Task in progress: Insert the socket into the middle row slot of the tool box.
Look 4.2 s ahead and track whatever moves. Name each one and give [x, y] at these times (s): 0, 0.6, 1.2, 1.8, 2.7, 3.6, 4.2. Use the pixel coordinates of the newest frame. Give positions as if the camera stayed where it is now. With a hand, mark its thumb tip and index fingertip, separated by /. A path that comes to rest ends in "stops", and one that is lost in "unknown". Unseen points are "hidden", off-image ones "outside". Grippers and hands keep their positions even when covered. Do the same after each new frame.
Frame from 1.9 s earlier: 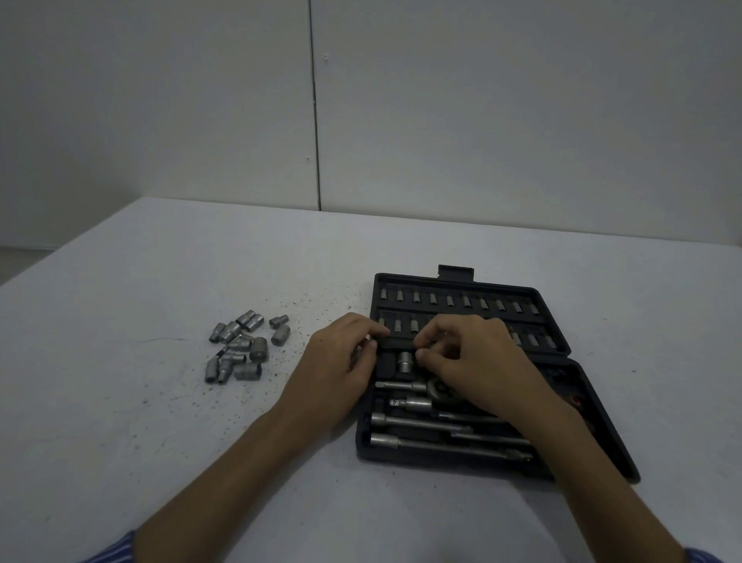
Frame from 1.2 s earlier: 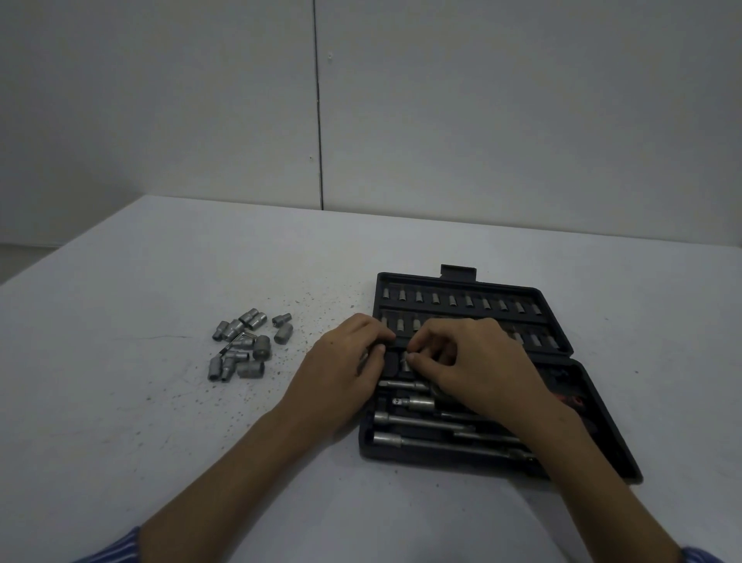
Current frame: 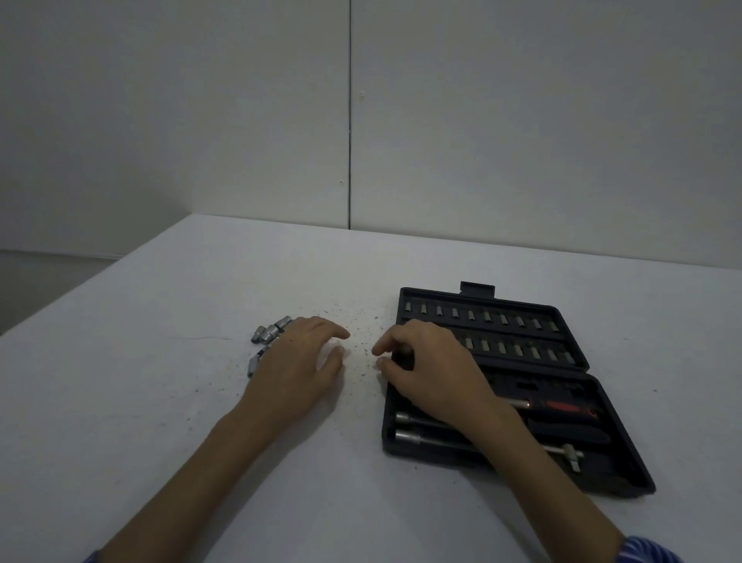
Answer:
large silver socket: [294, 351] [294, 352] [329, 342] [413, 337] [450, 359] [444, 367] [445, 367]
left hand: [340, 345]/[348, 336] [296, 349]/[309, 337] [337, 344]/[344, 330] [421, 343]/[429, 326] [420, 352]/[429, 345] [424, 354]/[430, 345] [425, 355]/[430, 348]
right hand: [378, 356]/[371, 351] [368, 364]/[362, 368] [373, 359]/[363, 357] [424, 331]/[416, 337] [446, 351]/[448, 351] [431, 364]/[454, 367] [426, 363]/[449, 366]

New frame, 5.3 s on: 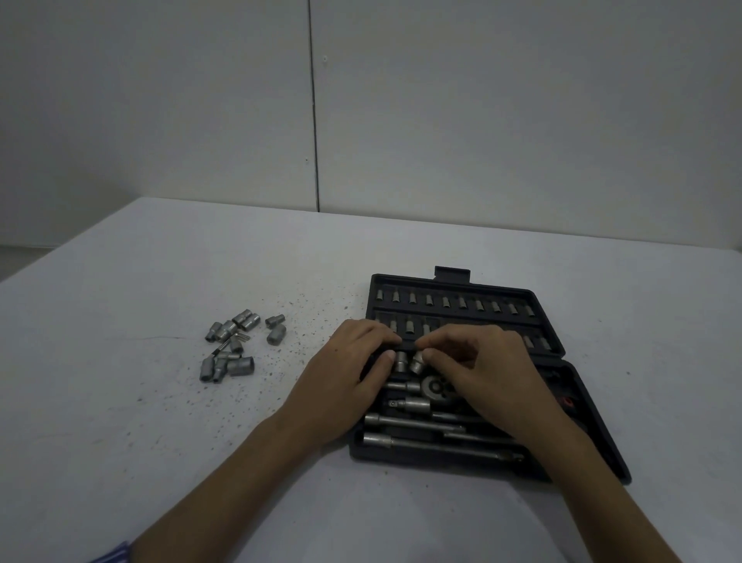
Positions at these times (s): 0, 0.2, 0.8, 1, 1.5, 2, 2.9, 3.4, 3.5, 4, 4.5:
left hand: [396, 350]/[402, 341] [396, 351]/[402, 341] [395, 351]/[402, 341] [396, 352]/[402, 340] [391, 351]/[401, 342] [409, 362]/[410, 338] [406, 366]/[412, 334] [406, 369]/[412, 339] [407, 368]/[411, 340] [393, 352]/[407, 343] [394, 353]/[405, 345]
right hand: [422, 352]/[413, 345] [423, 351]/[411, 347] [421, 359]/[419, 357] [419, 358]/[422, 357] [406, 350]/[427, 353] [399, 342]/[417, 345] [423, 344]/[439, 345] [415, 349]/[433, 351] [415, 349]/[431, 353] [423, 356]/[429, 358] [421, 351]/[425, 359]

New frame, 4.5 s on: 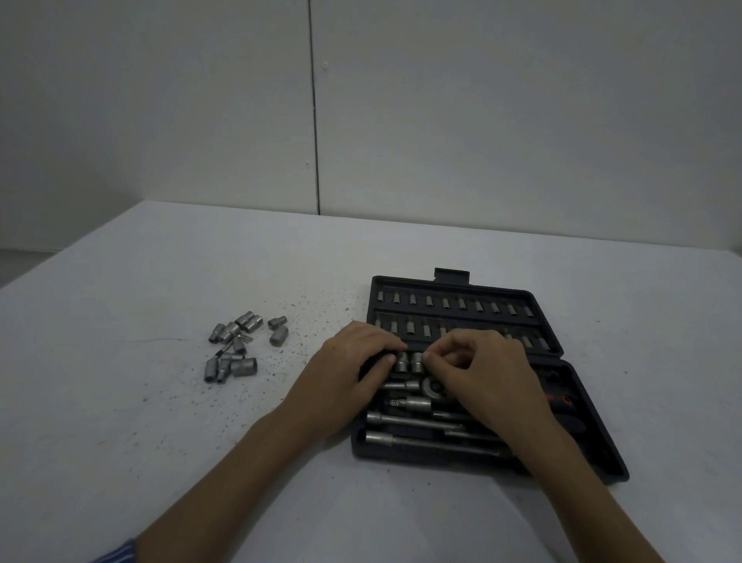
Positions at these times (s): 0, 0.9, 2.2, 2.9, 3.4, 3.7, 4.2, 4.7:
silver socket: [243, 367] hidden [367, 340] [433, 341] [434, 363] stops
left hand: [396, 353]/[406, 346] [296, 360]/[306, 349] [362, 337]/[372, 324] [383, 341]/[397, 334] [394, 356]/[404, 348] stops
right hand: [422, 350]/[426, 359] [345, 365]/[340, 355] [361, 363]/[369, 341] [427, 341]/[429, 334] [438, 349]/[443, 353] [433, 350]/[443, 355] [445, 352]/[448, 350] [441, 356]/[443, 352]

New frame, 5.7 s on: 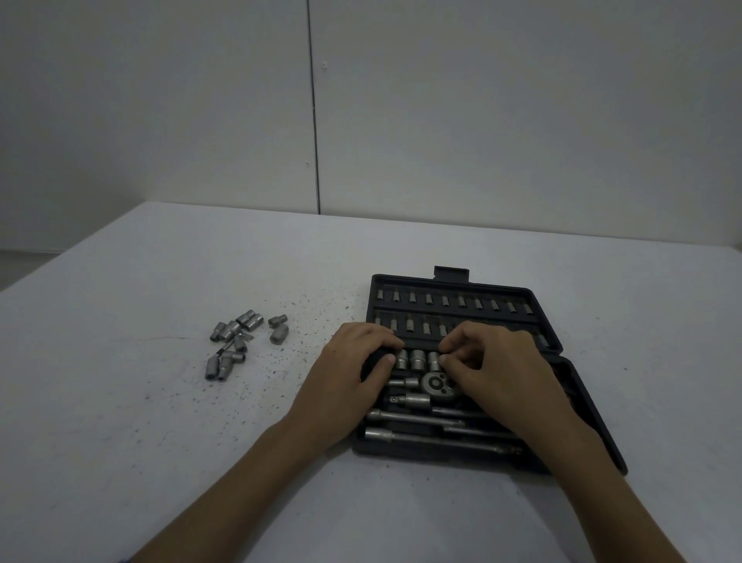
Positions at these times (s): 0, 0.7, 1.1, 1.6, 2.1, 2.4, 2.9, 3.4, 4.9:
silver socket: [279, 333] [279, 333] [293, 333] [311, 333] [331, 332] [378, 321] [419, 335] [457, 355] [450, 361]
left hand: [394, 352]/[404, 341] [388, 347]/[396, 338] [320, 327]/[323, 313] [282, 333]/[294, 327] [335, 328]/[346, 322] [379, 321]/[386, 302] [409, 340]/[417, 316] [396, 350]/[404, 333] [398, 352]/[405, 339]
right hand: [439, 355]/[438, 350] [424, 353]/[420, 344] [358, 348]/[354, 336] [346, 348]/[346, 345] [348, 338]/[346, 330] [385, 334]/[380, 321] [417, 335]/[416, 331] [454, 344]/[457, 345] [447, 354]/[459, 357]

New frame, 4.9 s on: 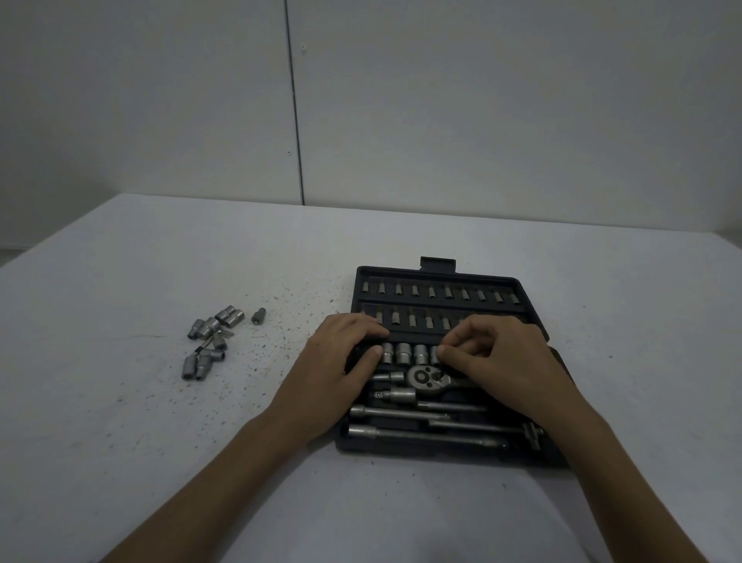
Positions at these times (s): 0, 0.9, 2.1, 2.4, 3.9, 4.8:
left hand: [383, 346]/[390, 332] [382, 346]/[391, 330] [382, 347]/[391, 331] [382, 347]/[391, 331] [212, 317]/[217, 304] [209, 312]/[220, 307]
right hand: [433, 347]/[445, 350] [437, 346]/[438, 336] [435, 354]/[440, 348] [437, 354]/[438, 350] [301, 351]/[292, 342] [305, 351]/[297, 344]

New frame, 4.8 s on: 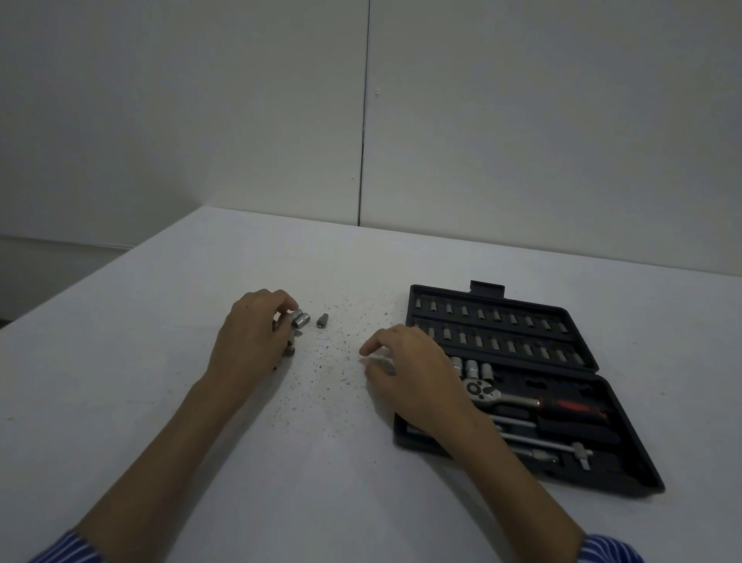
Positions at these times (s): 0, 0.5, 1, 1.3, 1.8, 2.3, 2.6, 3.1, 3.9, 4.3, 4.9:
small silver socket: hidden [393, 323] [458, 340] [501, 343] [507, 368] [506, 370] [505, 368] [510, 360] [508, 370] stops
left hand: [284, 312]/[294, 309] [397, 321]/[402, 318] [444, 331]/[447, 330] [424, 333]/[433, 328] [427, 341]/[434, 335] stops
right hand: [368, 354]/[360, 347] [415, 346]/[409, 331] [455, 350]/[452, 333] [491, 345]/[494, 340] [494, 366]/[503, 367] [510, 365]/[512, 365] [492, 367]/[514, 366] [503, 357]/[512, 357] [505, 361]/[504, 358] [496, 356]/[488, 358] [503, 354]/[501, 358]

